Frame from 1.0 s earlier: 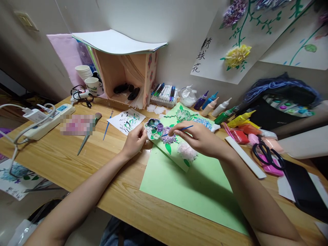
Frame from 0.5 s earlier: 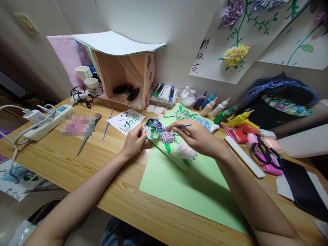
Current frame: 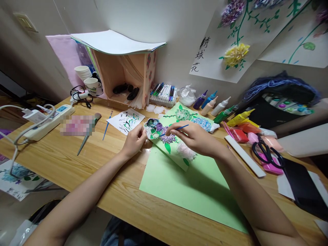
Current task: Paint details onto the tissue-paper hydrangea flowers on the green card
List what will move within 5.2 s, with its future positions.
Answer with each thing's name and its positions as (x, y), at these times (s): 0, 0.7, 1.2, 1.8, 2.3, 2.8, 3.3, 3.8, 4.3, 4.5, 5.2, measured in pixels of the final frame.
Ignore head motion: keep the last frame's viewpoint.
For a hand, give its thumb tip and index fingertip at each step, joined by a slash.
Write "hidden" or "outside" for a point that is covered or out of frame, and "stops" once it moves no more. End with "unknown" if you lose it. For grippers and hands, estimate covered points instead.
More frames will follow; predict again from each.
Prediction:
small flower-shaped paint palette: (153, 128) (153, 129) (152, 128) (153, 128) (150, 126) (150, 125) (164, 125) (166, 128) (169, 131) stops
thin blue paintbrush: (177, 128) (179, 125) (178, 127) (177, 129) (178, 129) (184, 125) (226, 145) (225, 147) stops
left hand: (146, 130)/(143, 137) (146, 130)/(144, 136) (146, 129)/(143, 136) (146, 129)/(143, 136) (144, 127)/(141, 134) (143, 126)/(140, 133) (158, 126)/(154, 132) (159, 129)/(157, 137) (162, 133)/(160, 141) stops
right hand: (170, 131)/(165, 135) (174, 127)/(169, 132) (174, 127)/(169, 132) (171, 130)/(166, 134) (173, 131)/(167, 133) (181, 129)/(173, 129) (232, 145)/(225, 144) (230, 148)/(224, 147) (228, 147)/(222, 147) stops

